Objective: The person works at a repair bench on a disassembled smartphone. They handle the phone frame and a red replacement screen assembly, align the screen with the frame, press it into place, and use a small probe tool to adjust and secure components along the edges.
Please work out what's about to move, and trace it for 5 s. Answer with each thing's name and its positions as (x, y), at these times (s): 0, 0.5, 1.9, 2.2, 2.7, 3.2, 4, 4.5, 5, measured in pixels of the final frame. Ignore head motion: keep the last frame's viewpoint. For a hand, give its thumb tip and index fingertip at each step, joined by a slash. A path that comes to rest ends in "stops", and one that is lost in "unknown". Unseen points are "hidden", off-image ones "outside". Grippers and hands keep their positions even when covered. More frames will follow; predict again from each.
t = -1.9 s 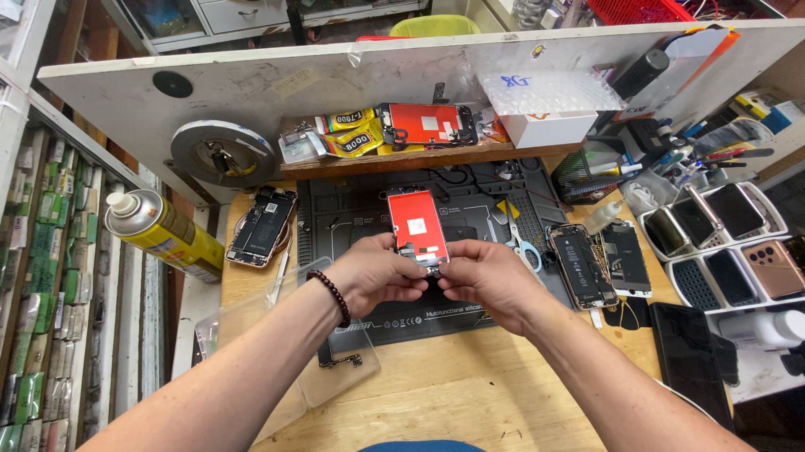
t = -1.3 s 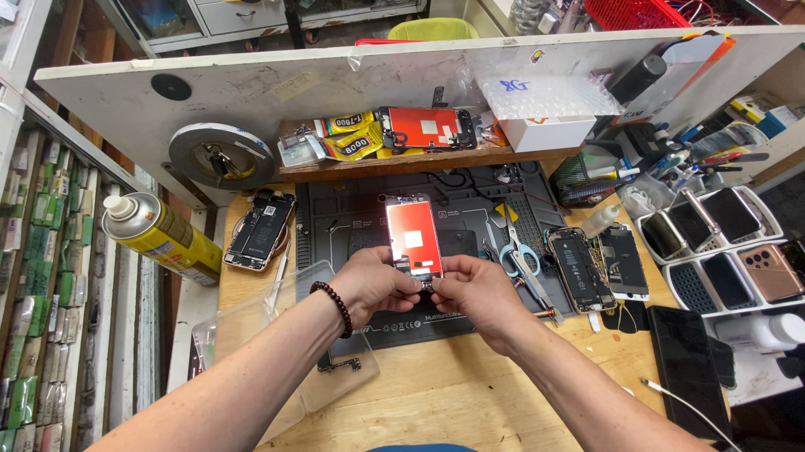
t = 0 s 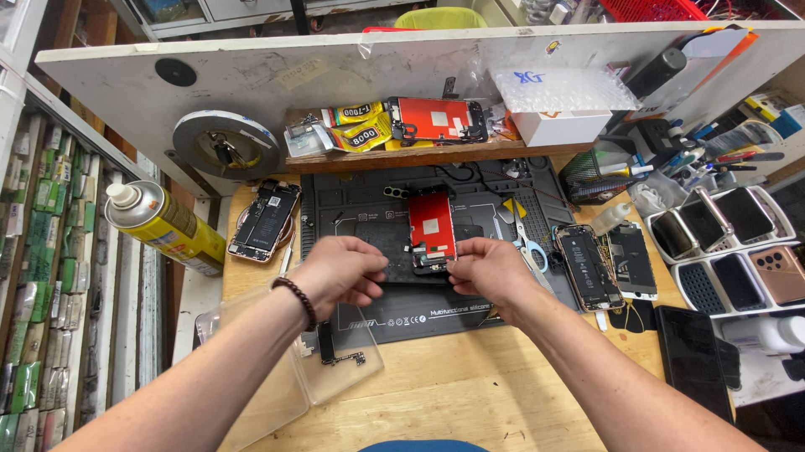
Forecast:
left hand: (381, 261)/(379, 262) (326, 228)/(326, 221) (336, 228)/(329, 225) (346, 219)/(339, 217) (423, 256)/(414, 250) (414, 257)/(412, 250) (411, 255)/(410, 249) (408, 265)/(406, 256) (416, 272)/(409, 264)
right hand: (450, 264)/(448, 255) (452, 271)/(460, 254) (458, 269)/(460, 254) (465, 259)/(465, 250) (431, 243)/(427, 250) (423, 255)/(418, 250) (425, 269)/(421, 263) (423, 272)/(423, 267) (450, 272)/(451, 265)

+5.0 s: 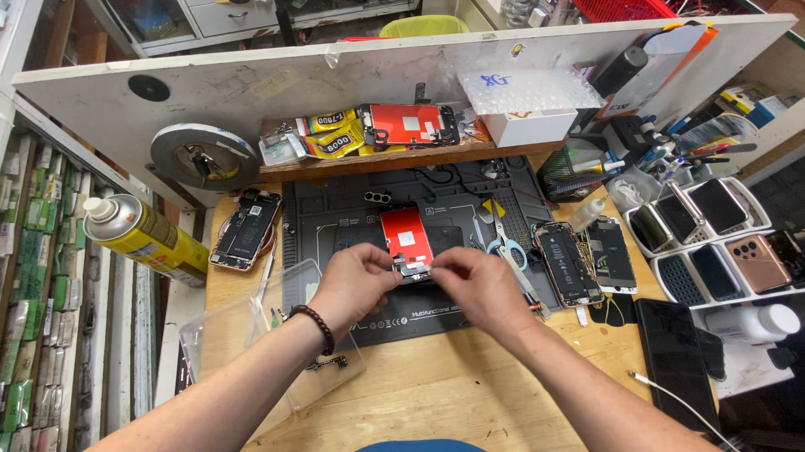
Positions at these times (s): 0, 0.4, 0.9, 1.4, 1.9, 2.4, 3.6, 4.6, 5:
small metal bracket: (400, 267) (422, 270) stops
left hand: (401, 276)/(395, 268) (409, 275)/(411, 257) (406, 274)/(408, 256) (405, 273)/(406, 258) (404, 271)/(407, 254) (401, 273)/(405, 248) (407, 275)/(395, 230) stops

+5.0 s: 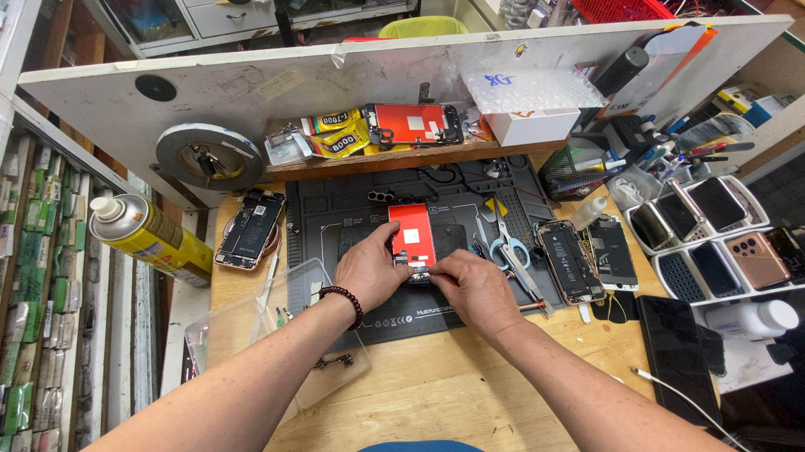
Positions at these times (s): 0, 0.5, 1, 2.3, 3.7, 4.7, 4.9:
right hand: (433, 279)/(433, 272) (434, 278)/(434, 271) (439, 281)/(435, 269) (432, 276)/(432, 269) (429, 269)/(441, 257) stops

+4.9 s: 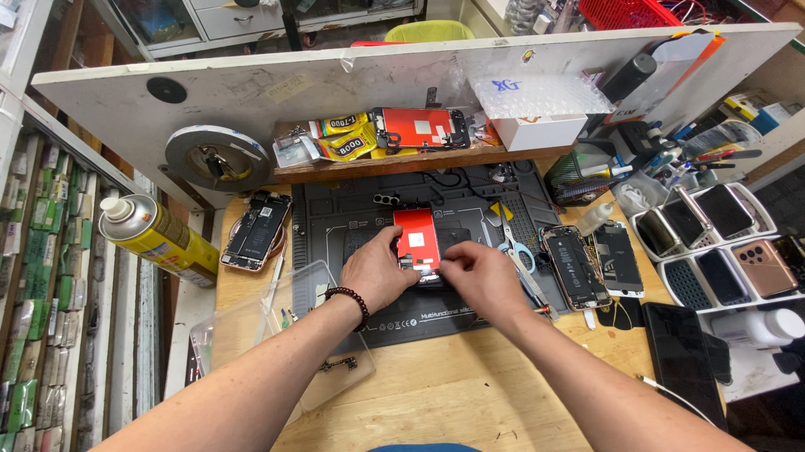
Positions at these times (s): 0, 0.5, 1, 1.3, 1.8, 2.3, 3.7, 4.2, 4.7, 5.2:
gold screwdriver with purple cap: hidden (492, 302) (487, 303) (521, 260) (532, 247) (512, 224) (366, 212) (373, 215) (432, 215) (430, 218)
left hand: (419, 277)/(396, 228) (419, 276)/(396, 229) (420, 272)/(394, 227) (421, 270)/(393, 226) (420, 270)/(394, 223) (410, 268)/(396, 225) (320, 251)/(324, 247) (337, 250)/(334, 247) (390, 243)/(379, 235) (389, 253)/(378, 245)
right hand: (441, 266)/(447, 257) (520, 274)/(517, 264) (502, 303)/(495, 293) (517, 277)/(523, 274) (547, 241)/(539, 242) (520, 218)/(518, 217) (359, 208)/(360, 200) (381, 203)/(387, 194) (433, 208)/(442, 186) (418, 216)/(425, 188)

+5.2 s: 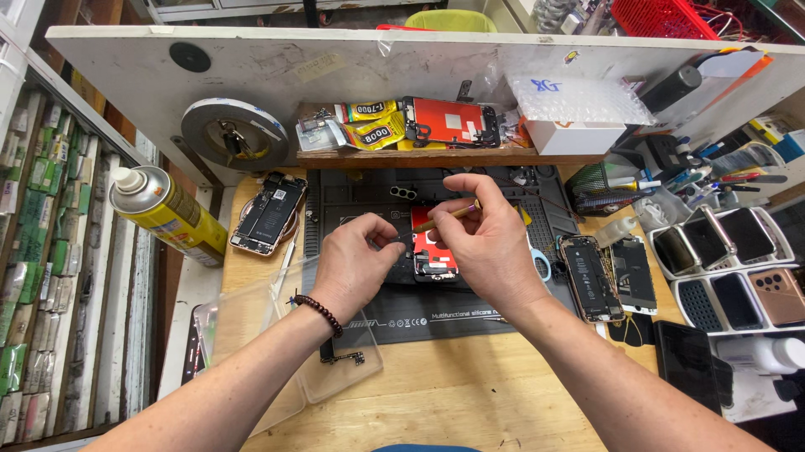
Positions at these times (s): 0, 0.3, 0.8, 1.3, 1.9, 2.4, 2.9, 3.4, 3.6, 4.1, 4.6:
gold screwdriver with purple cap: (449, 216) (446, 221) (462, 208) (534, 240) (539, 249) (544, 257) hidden hidden hidden hidden hidden
rose-gold screwdriver with red cap: (523, 319) (523, 319) (523, 319) (523, 319) (523, 319) (503, 319) (524, 275) (534, 244) (534, 203) (493, 193) (492, 193)
left hand: (401, 247)/(390, 238) (402, 247)/(392, 241) (413, 241)/(407, 243) (422, 248)/(416, 248) (417, 254)/(411, 257) (417, 250)/(411, 252) (417, 248)/(409, 251) (425, 245)/(419, 248) (434, 243)/(426, 245) (443, 239)/(436, 239) (445, 239)/(439, 238)
right hand: (438, 214)/(446, 185) (434, 218)/(442, 190) (470, 195)/(488, 172) (529, 231)/(549, 190) (530, 261)/(537, 250) (513, 317)/(515, 307) (524, 250)/(516, 268) (527, 222)/(509, 215) (512, 201)/(495, 202) (475, 196)/(534, 146) (472, 196)/(522, 141)

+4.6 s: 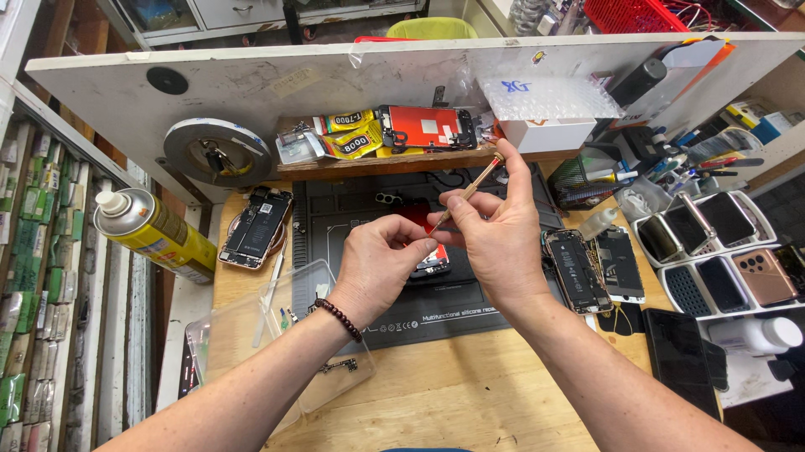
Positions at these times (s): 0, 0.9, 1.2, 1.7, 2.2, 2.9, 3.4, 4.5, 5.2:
red phone screen assembly: (426, 246) (422, 237) (422, 235) (422, 231) stops
rose-gold screwdriver with red cap: (467, 193) (504, 220) (504, 232) (502, 236) (503, 238) (505, 239) (493, 243) (480, 232) (480, 241)
left hand: (432, 242)/(426, 241) (420, 252)/(422, 247) (423, 264)/(424, 251) (421, 264)/(424, 259) (420, 254)/(418, 254) (424, 272)/(422, 271) (424, 279)/(427, 267) (423, 270)/(431, 266) (423, 270)/(432, 266)
right hand: (454, 198)/(500, 142) (492, 221)/(537, 190) (492, 232)/(534, 205) (491, 236)/(533, 209) (491, 237)/(531, 210) (493, 239)/(532, 214) (479, 242)/(524, 220) (466, 233)/(512, 204) (467, 239)/(473, 234)

